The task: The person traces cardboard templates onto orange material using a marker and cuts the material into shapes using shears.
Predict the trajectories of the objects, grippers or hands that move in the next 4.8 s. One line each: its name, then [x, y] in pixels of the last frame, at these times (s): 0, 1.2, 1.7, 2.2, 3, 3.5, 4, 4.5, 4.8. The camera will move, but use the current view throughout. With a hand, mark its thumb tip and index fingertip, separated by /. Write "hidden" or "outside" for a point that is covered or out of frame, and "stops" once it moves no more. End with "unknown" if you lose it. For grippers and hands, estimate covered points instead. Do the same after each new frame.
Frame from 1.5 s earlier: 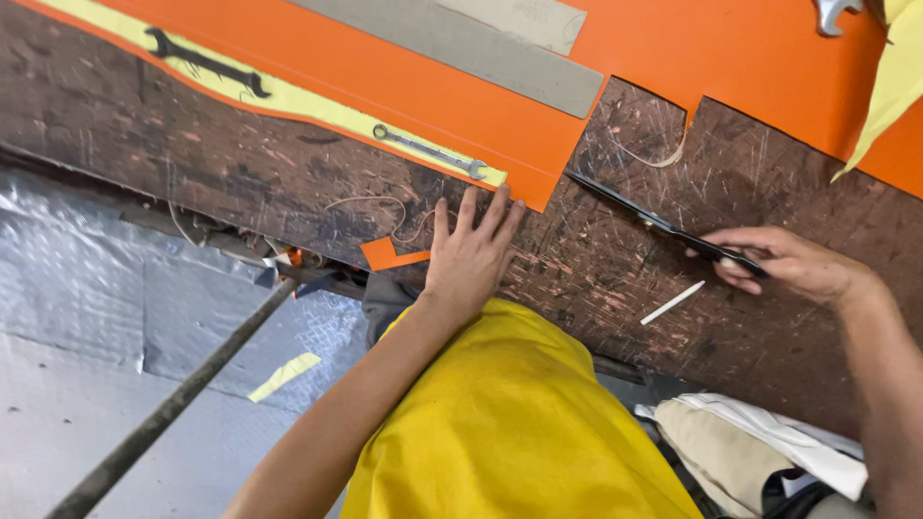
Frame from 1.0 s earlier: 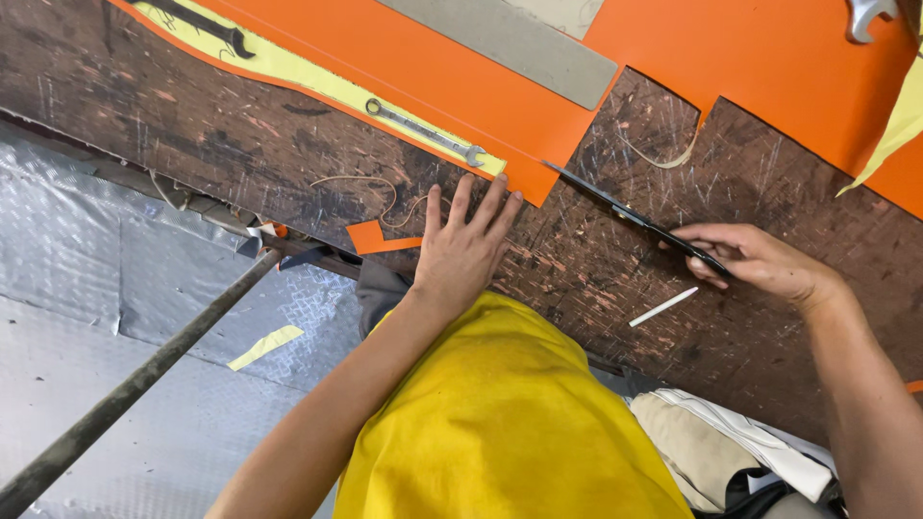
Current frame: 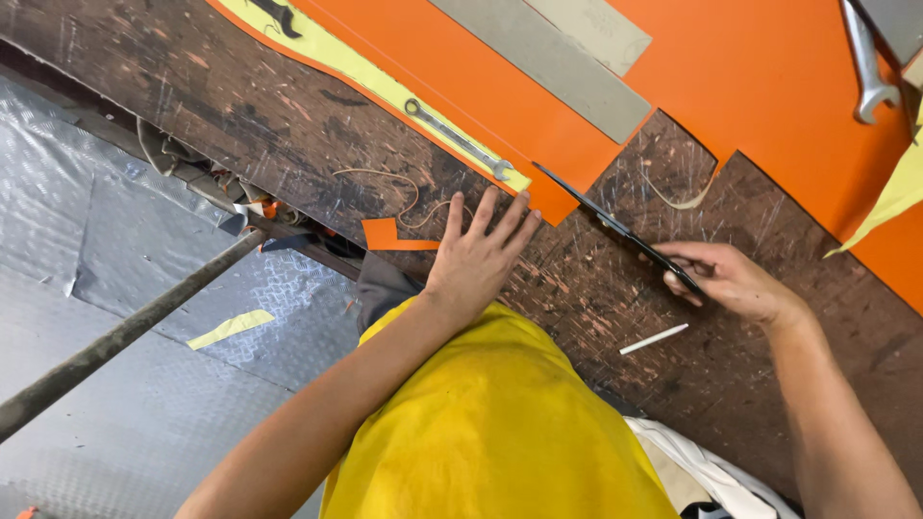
black shears: [617, 226] [573, 180] [562, 163] [550, 157] [555, 155] [542, 147] [514, 126] [494, 108] [490, 106]
left hand: [506, 262]/[537, 213] [514, 262]/[538, 207] [512, 268]/[540, 205] [516, 258]/[542, 208] [406, 163]/[394, 112] [410, 175]/[407, 117] [416, 177]/[414, 117] [421, 175]/[419, 119] [425, 176]/[424, 120]
right hand: [673, 279]/[651, 254] [629, 235]/[613, 211] [622, 205]/[602, 192] [612, 207]/[586, 188] [612, 208]/[590, 184] [595, 198]/[577, 180] [579, 179]/[548, 160] [547, 160]/[531, 145] [534, 155]/[523, 142]

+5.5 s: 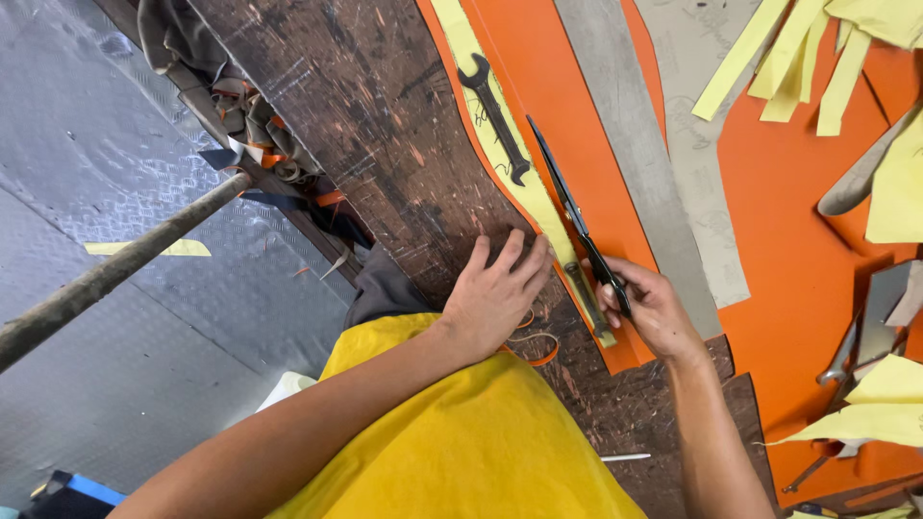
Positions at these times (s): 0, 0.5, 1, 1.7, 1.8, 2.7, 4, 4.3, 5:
black shears: [577, 219] [577, 200] [563, 182] [547, 149] [545, 142] [533, 125] [485, 37] outside outside
left hand: [521, 299]/[547, 252] [481, 145]/[445, 8] [480, 156]/[446, 23] [486, 167]/[455, 41] [486, 169]/[458, 43] [459, 64]/outside [461, 83]/outside [460, 85]/outside [452, 79]/outside
right hand: [602, 287]/[587, 264] [603, 273]/[588, 249] [588, 257]/[576, 238] [576, 234]/[564, 216] [574, 231]/[562, 210] [566, 218]/[554, 200] [527, 146]/[521, 136] [511, 115]/[500, 105] [493, 79]/[481, 71]

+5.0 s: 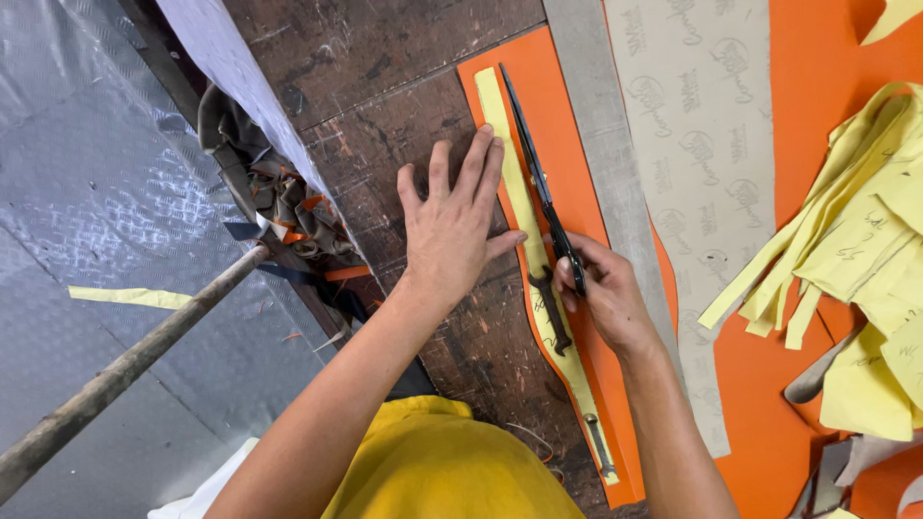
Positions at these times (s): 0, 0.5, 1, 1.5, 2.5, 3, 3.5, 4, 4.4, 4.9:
black shears: [542, 187] [569, 201] [704, 414] [665, 488] [674, 454] stops
white marker: outside outside outside outside outside [582, 504] [587, 493] [626, 503] [633, 493] [582, 402]
black wrench: [551, 310] [551, 310] [562, 280] [581, 278] [709, 251] stops
small silver combination wrench: [600, 445] [600, 445] [600, 445] [600, 445] [592, 365] [656, 232] [668, 179] stops
long yellow template strip: [538, 291] [538, 291] [538, 291] [538, 291] [538, 291] [538, 291] [553, 292] outside [618, 314] [544, 271]
curved orange strip: hidden [556, 265] [556, 265] [556, 265] [556, 265] [556, 265] [562, 278] [728, 484] [632, 295] [560, 260]
left hand: [520, 245]/[491, 142] [519, 242]/[488, 143] [526, 260]/[556, 240] [591, 287]/[598, 284] [613, 396]/[624, 397] [691, 295]/[697, 297] [574, 343]/[597, 339] outside [694, 31]/outside [541, 295]/[550, 221]
right hand: [559, 259]/[545, 243] [586, 278]/[574, 256] [694, 461]/[692, 447] outside outside [566, 504]/[579, 495] [565, 477]/[574, 467] [587, 483]/[587, 439] [578, 470]/[579, 437] [564, 384]/[566, 377]

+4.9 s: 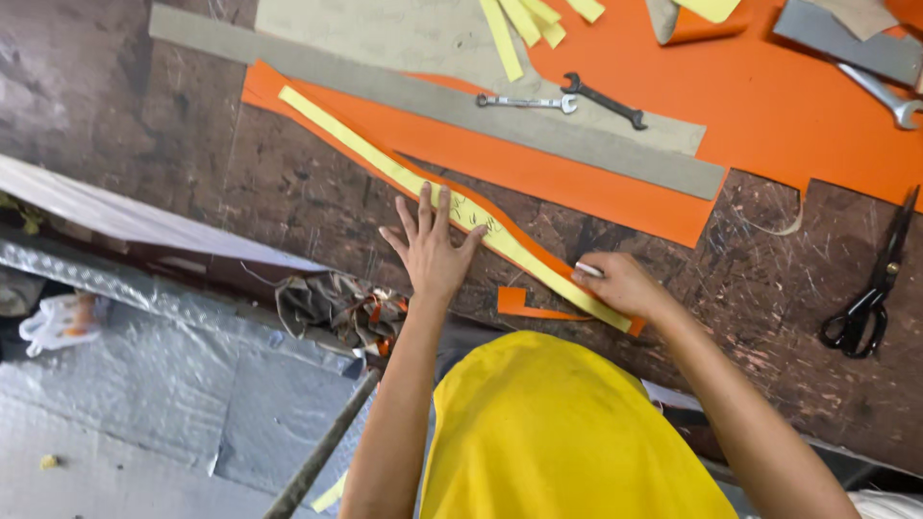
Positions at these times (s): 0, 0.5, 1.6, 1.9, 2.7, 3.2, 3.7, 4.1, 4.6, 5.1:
white marker: [590, 270] [603, 266] [472, 232] [449, 226] [491, 240] [476, 244] [474, 248] [466, 233] [479, 234] [499, 241]
long yellow template strip: [461, 212] [428, 250] [413, 257] stops
curved orange strip: [473, 200] [457, 213] [434, 221] [429, 217] [432, 217] [442, 231] [444, 226] [439, 226] [439, 226] [447, 230]
left hand: [480, 228]/[439, 186] [432, 255]/[391, 221] [462, 261]/[411, 200] [462, 259]/[408, 197] [459, 240]/[402, 196] [469, 269]/[418, 213] [469, 269]/[424, 210] [475, 269]/[422, 211] [476, 274]/[421, 209] [478, 276]/[421, 205]
right hand: [576, 274]/[582, 272] [589, 275]/[588, 257] [463, 241]/[453, 228] [442, 235]/[429, 225] [483, 250]/[475, 236] [463, 250]/[455, 241] [462, 256]/[453, 251] [461, 245]/[453, 242] [470, 242]/[464, 239] [492, 250]/[490, 243]

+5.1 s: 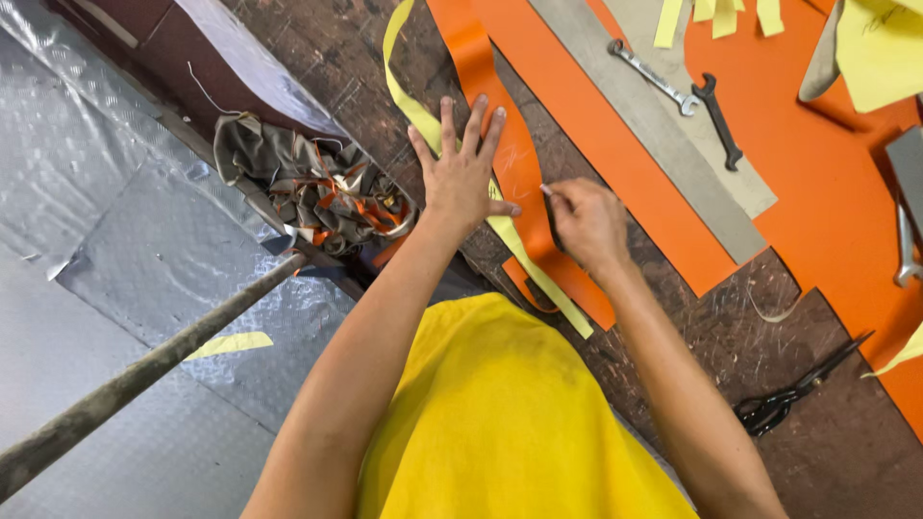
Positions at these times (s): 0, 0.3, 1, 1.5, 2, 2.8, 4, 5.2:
white marker: [548, 192] [605, 220] [693, 293] [667, 282] [679, 256] [742, 410] outside outside
long yellow template strip: [466, 170] [466, 170] [466, 170] [503, 150] [655, 238] [780, 329] outside hidden
curved orange strip: [512, 151] [515, 143] [885, 43] [906, 50] stops
left hand: [514, 218]/[497, 109] [521, 200]/[507, 108] [921, 27]/outside [493, 174]/[489, 135] [691, 241]/[701, 229] [870, 269]/[875, 233] outside outside
right hand: [551, 197]/[550, 189] [610, 227]/[615, 216] [680, 306]/[703, 290] [642, 295]/[648, 289] [656, 259]/[650, 240] [729, 391]/[717, 373] outside outside

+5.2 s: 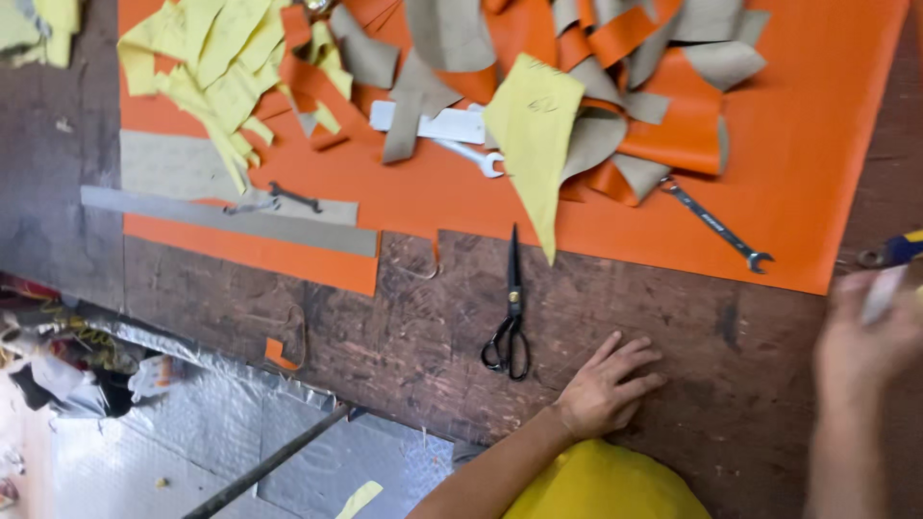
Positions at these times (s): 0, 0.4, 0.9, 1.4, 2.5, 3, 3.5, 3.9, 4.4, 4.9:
black shears: [513, 306] [503, 298] [518, 289] [472, 260] stops
white marker: [883, 294] [511, 320] [520, 302] [304, 219] [312, 163] [293, 194] [384, 215] [344, 216] [346, 234] [350, 235]
black wrench: [294, 198] [294, 198] [294, 198] [294, 198] [294, 198] [268, 189] [325, 191] [282, 179] stops
long straight grey strip: [216, 218] [216, 218] [216, 218] [220, 222] [207, 190] [226, 138] stops
wide beige printed piece with narrow end: [209, 170] [209, 170] [209, 170] [209, 170] [209, 170] [203, 183] [201, 202] [207, 205] stops
small orange scrap with thin tail: [274, 350] [274, 350] [278, 357] [255, 326] [116, 261] stops
left hand: [636, 402]/[660, 383] [453, 388]/[455, 370] [275, 347]/[249, 322] [209, 300]/[209, 290] [159, 182]/[164, 175] [227, 188]/[216, 166] [222, 208]/[212, 183] [224, 219]/[214, 196] [227, 229]/[217, 202] [225, 227]/[212, 200]
right hand: [805, 297]/[810, 300] [495, 318]/[519, 301] [501, 296]/[520, 292] [304, 236]/[306, 214] [306, 173]/[316, 166] [288, 204]/[295, 191] [377, 221]/[383, 208] [338, 224]/[347, 217] [336, 243]/[346, 227] [342, 239]/[351, 227]

